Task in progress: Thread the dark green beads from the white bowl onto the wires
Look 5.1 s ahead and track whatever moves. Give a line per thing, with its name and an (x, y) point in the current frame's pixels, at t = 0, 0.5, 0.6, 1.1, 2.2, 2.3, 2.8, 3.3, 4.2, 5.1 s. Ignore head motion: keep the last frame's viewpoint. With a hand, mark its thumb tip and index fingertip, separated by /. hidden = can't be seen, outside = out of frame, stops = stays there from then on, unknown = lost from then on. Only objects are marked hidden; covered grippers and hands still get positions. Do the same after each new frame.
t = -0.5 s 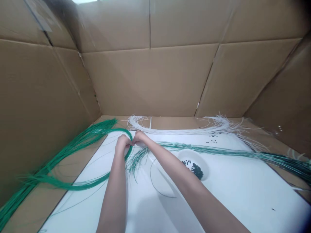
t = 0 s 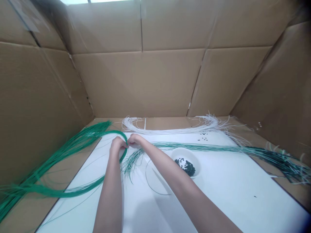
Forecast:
thin white tube strand: hidden (160, 110) (171, 107) (174, 139) (178, 138) (178, 138) (177, 130) (178, 124) (177, 126) (175, 132)
thin green wire: hidden hidden hidden (166, 124) (97, 112) (85, 111) (123, 107) (169, 120) (182, 131) (175, 129)

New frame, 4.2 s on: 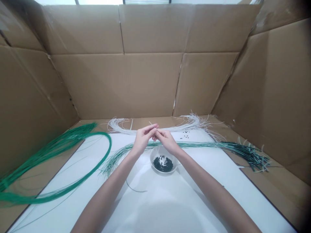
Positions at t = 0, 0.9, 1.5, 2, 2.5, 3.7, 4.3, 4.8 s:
thin white tube strand: (152, 124) (151, 131) (153, 130) (159, 129) (171, 113) (155, 129) (153, 132) (150, 129)
thin green wire: (156, 129) (151, 127) (154, 128) (160, 130) (175, 113) hidden hidden hidden
left hand: (157, 130)/(158, 125) (150, 125)/(151, 125) (153, 128)/(154, 126) (160, 132)/(162, 132) (138, 121)/(139, 122) (151, 131)/(151, 123) (154, 131)/(155, 135) (151, 130)/(151, 132)
right hand: (153, 130)/(152, 137) (151, 134)/(148, 137) (151, 135)/(151, 141) (161, 130)/(159, 131) (207, 107)/(205, 108) (162, 129)/(162, 131) (158, 148)/(158, 145) (161, 166)/(158, 164)

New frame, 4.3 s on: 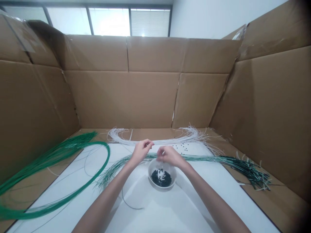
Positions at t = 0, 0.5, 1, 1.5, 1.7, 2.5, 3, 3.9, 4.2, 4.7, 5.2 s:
thin white tube strand: (153, 143) (150, 140) (155, 142) (160, 142) stops
left hand: (154, 142)/(154, 147) (150, 141)/(151, 143) (155, 141)/(155, 143) (160, 143)/(161, 145) (161, 143)/(161, 145) (162, 143)/(162, 146) stops
right hand: (157, 160)/(157, 157) (160, 180)/(157, 178) (164, 153)/(160, 153) (165, 143)/(162, 140) (165, 144)/(163, 140) (165, 144)/(164, 141) (165, 144)/(165, 142) stops

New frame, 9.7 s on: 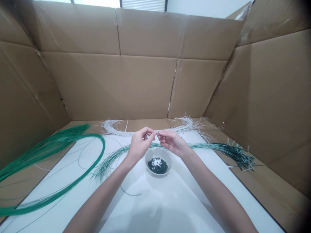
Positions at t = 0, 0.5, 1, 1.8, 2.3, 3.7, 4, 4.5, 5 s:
thin white tube strand: (155, 132) (156, 133) (154, 132) (152, 132) (157, 139) (149, 156) (150, 152) (155, 156) (156, 156)
dark green bead: (158, 132) (159, 133) (160, 132) (180, 132) (188, 132) hidden hidden hidden hidden
left hand: (155, 134)/(155, 136) (156, 135)/(156, 137) (153, 133)/(154, 135) (153, 133)/(153, 135) (157, 140)/(157, 142) (149, 157)/(150, 159) (150, 156)/(152, 155) (154, 159)/(156, 157) (155, 160)/(157, 158)
right hand: (159, 133)/(159, 136) (160, 133)/(160, 135) (161, 132)/(160, 134) (178, 132)/(178, 133) (189, 132)/(187, 131) (159, 160)/(157, 163) (159, 155)/(157, 156) (162, 155)/(160, 155) (161, 156)/(160, 156)

